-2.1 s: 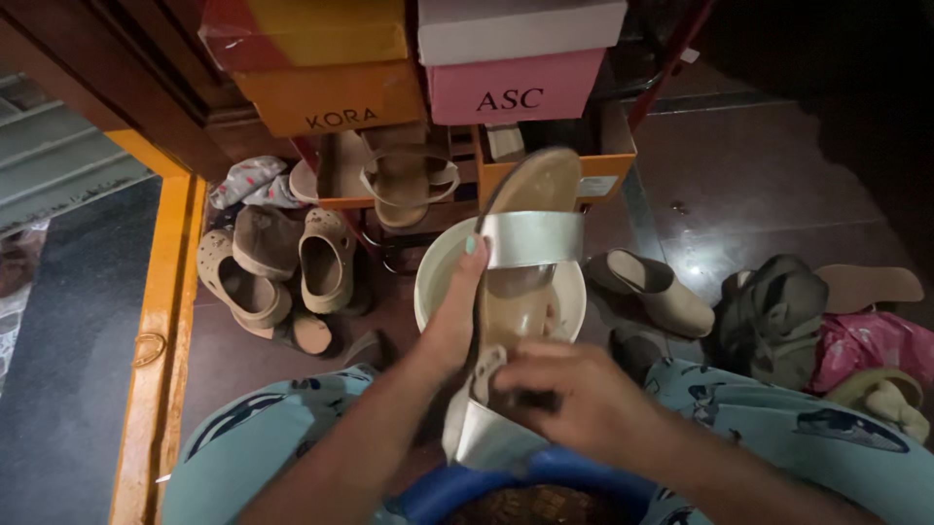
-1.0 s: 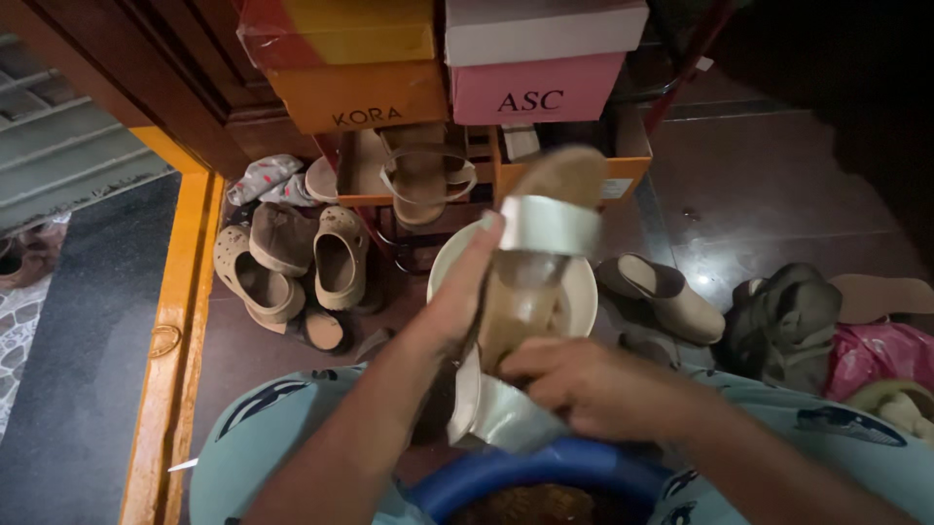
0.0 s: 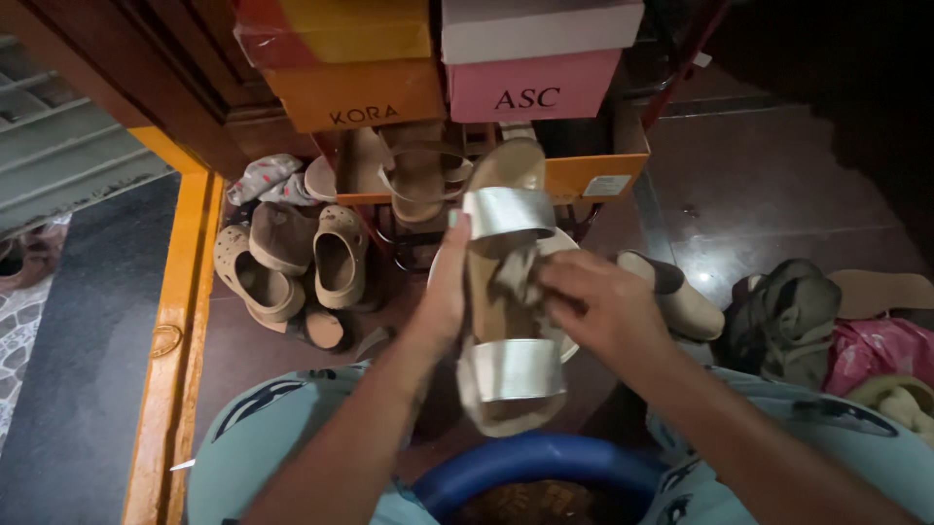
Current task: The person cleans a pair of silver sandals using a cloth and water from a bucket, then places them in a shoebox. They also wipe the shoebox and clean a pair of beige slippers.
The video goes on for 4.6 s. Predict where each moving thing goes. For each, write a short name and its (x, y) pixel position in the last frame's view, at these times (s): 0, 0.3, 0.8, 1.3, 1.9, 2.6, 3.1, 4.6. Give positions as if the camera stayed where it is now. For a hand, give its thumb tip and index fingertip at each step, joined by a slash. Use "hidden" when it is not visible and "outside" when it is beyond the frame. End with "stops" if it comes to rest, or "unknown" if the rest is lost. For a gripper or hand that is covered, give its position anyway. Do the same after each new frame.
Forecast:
silver-strapped sandal: (508, 287) (494, 282) (487, 269) (473, 256) (498, 272) (438, 244) (538, 294) (548, 295)
beige cleaning cloth: (520, 277) (531, 290) (621, 283) (529, 367) (521, 384) (511, 335) (524, 290) (686, 268)
left hand: (455, 216)/(523, 236) (439, 211)/(499, 232) (408, 212)/(497, 222) (424, 233)/(503, 240) (451, 237)/(506, 237) (355, 205)/(439, 200) (471, 240)/(539, 259) (588, 349)/(528, 248)
right hand: (551, 303)/(539, 274) (556, 348)/(525, 324) (657, 278)/(652, 258) (548, 375)/(533, 330) (541, 373)/(529, 320) (546, 390)/(506, 354) (551, 352)/(531, 319) (700, 264)/(702, 248)

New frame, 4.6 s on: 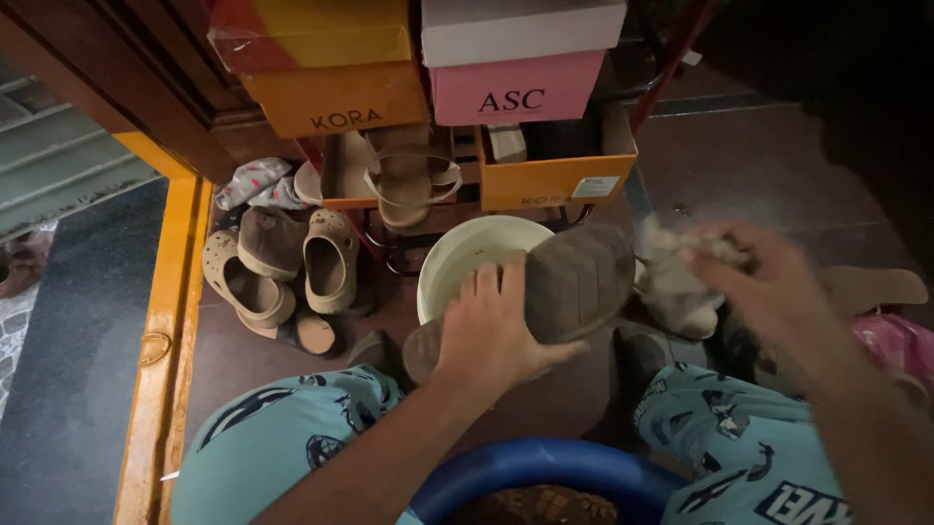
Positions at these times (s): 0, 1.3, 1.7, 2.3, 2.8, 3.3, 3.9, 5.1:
silver-strapped sandal: (537, 299) (558, 313) (551, 296) (572, 299) (557, 322) (510, 273) (556, 323) (479, 255)
beige cleaning cloth: (674, 270) (652, 255) (606, 207) (638, 171) (571, 229) (544, 271) (616, 216) (546, 292)
left hand: (578, 353)/(516, 252) (484, 239)/(546, 244) (493, 229)/(544, 227) (516, 245)/(577, 246) (516, 249)/(580, 263) (389, 214)/(478, 203) (464, 229)/(559, 237) (367, 223)/(439, 181)
right hand: (689, 265)/(691, 249) (708, 204)/(680, 205) (630, 215)/(653, 182) (637, 176)/(642, 143) (566, 253)/(559, 223) (558, 296)/(543, 251) (613, 234)/(600, 206) (550, 331)/(546, 319)

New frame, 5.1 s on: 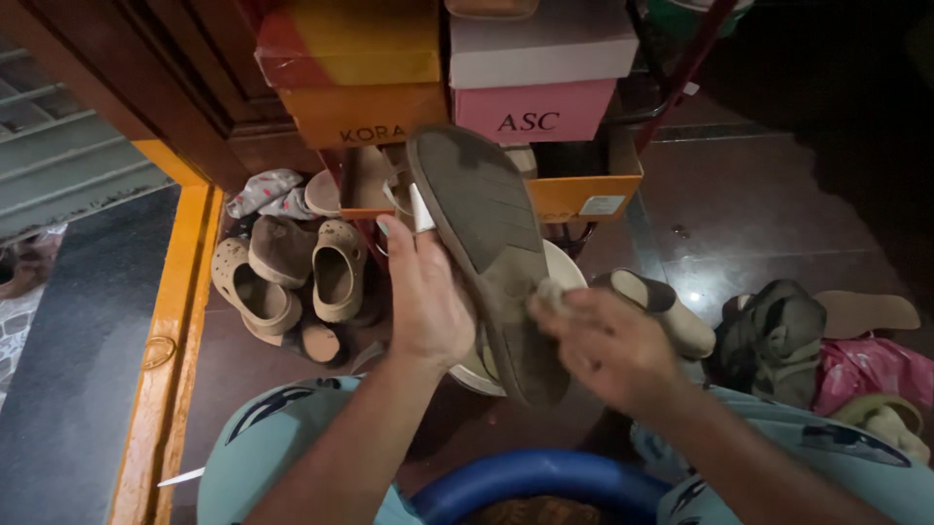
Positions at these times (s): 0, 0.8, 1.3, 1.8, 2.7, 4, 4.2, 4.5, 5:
silver-strapped sandal: (489, 262) (459, 247) (498, 264) (554, 340) (513, 309) (523, 290) (532, 269) (451, 210) (438, 208)
beige cleaning cloth: (552, 299) (524, 387) (672, 221) (633, 217) (632, 316) (605, 467) (611, 462) (615, 366) (591, 295)
left hand: (385, 230)/(451, 192) (343, 220)/(416, 177) (412, 225)/(483, 203) (464, 233)/(540, 243) (525, 281)/(511, 256) (505, 299)/(483, 317) (507, 273)/(514, 263) (418, 237)/(420, 211) (412, 218)/(420, 201)
right hand: (555, 336)/(552, 324) (540, 399)/(509, 378) (677, 226)/(703, 186) (652, 236)/(648, 196) (649, 268)/(624, 274) (610, 391)/(546, 397) (608, 388)/(542, 377) (618, 379)/(586, 330) (623, 271)/(632, 236)

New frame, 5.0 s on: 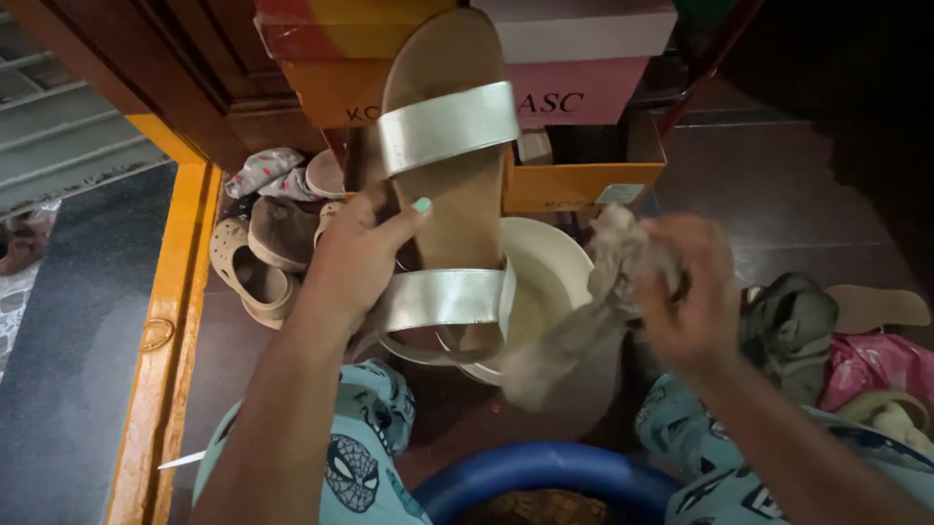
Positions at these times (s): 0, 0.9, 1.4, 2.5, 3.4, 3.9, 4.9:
silver-strapped sandal: (450, 197) (532, 256) (616, 271) (708, 211) (586, 191) (585, 187) (573, 190)
beige cleaning cloth: (606, 292) (504, 352) (504, 352) (504, 352) hidden hidden hidden
open orange shoebox: (584, 169) (584, 169) (584, 169) (578, 171) (632, 194) (631, 196) (626, 189)
left hand: (422, 207)/(429, 189) (507, 242)/(519, 242) (576, 254)/(587, 270) (531, 190)/(533, 200) (553, 281)/(556, 281) (555, 278)/(548, 281) (553, 279)/(563, 282)
right hand: (641, 268)/(653, 232) (601, 284)/(572, 299) (671, 382)/(658, 328) (799, 258)/(774, 251) (613, 213)/(604, 237) (588, 263)/(580, 207) (561, 237)/(568, 240)

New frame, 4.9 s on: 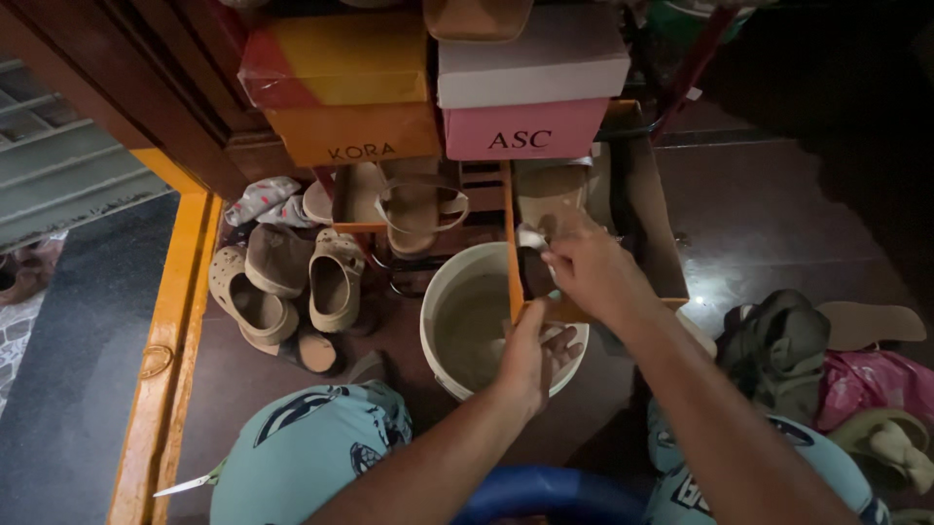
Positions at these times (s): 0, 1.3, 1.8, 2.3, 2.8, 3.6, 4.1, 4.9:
silver-strapped sandal: (552, 219) (559, 249) stops
silver-strapped sandal: (413, 204) (418, 199) (400, 236) (602, 288) (866, 205) (636, 266) (629, 240) (628, 256)
open orange shoebox: (595, 222) (512, 250) (560, 235) (597, 225) (598, 234) (593, 242) (600, 249) (611, 250)
left hand: (541, 302)/(552, 304) (555, 301)/(589, 294) (556, 301)/(585, 303) (534, 298)/(554, 308) (536, 299)/(555, 315) (539, 334)/(544, 337) (535, 332)/(551, 341) (542, 333)/(554, 345)
right hand: (545, 262)/(553, 264) (426, 225)/(435, 233) (447, 280)/(432, 276) (690, 368)/(659, 354) (869, 208)/(844, 193) (704, 122)/(697, 131) (583, 311)/(581, 243) (614, 231)/(679, 168)

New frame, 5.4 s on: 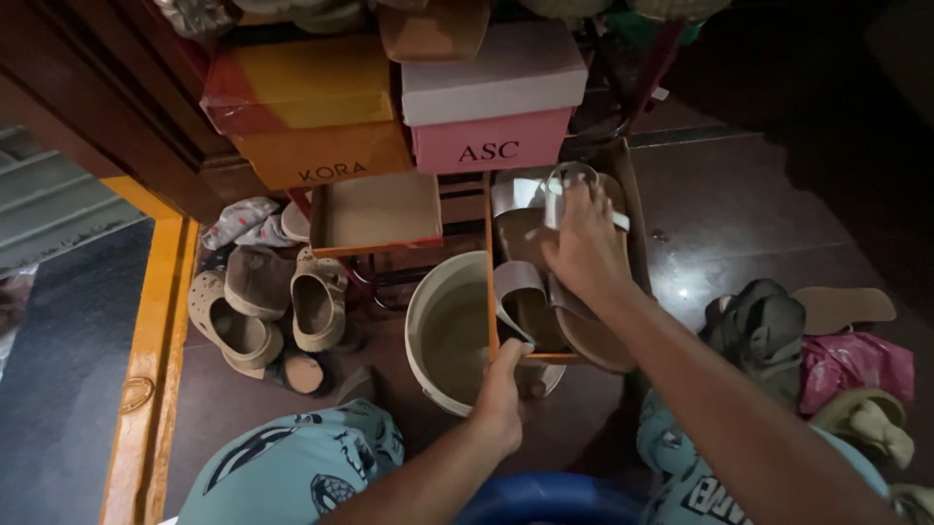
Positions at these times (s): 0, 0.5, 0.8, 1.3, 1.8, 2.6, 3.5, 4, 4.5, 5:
silver-strapped sandal: (522, 255) (522, 255) (522, 255) (522, 255) (538, 241) (543, 269) stops
silver-strapped sandal: (591, 270) (595, 265) (598, 268) (605, 257) (608, 241) (610, 269) stops
open orange shoebox: (566, 260) (567, 263) (568, 263) (575, 260) (577, 252) (583, 268) (583, 274) (578, 279) (583, 267) (571, 278)
orange KORA shoebox lid: (375, 213) (375, 213) (375, 213) (375, 213) (375, 213) (375, 213) (376, 214) (368, 227) (400, 278) (699, 306)
left hand: (524, 348)/(529, 356) (528, 349)/(529, 358) (521, 349)/(532, 356) (506, 321)/(533, 347) (496, 329)/(518, 334) (508, 347)/(535, 371) (524, 375)/(559, 368) (520, 376)/(547, 363) (505, 359)/(530, 381) (485, 349)/(521, 372)
right hand: (547, 241)/(573, 180) (557, 211)/(584, 165) (563, 227)/(559, 179) (556, 238)/(582, 179) (531, 296)/(523, 279) (569, 233)/(573, 181) (396, 275)/(376, 236) (393, 297)/(370, 256) (521, 331)/(498, 275) (800, 174)/(783, 163)

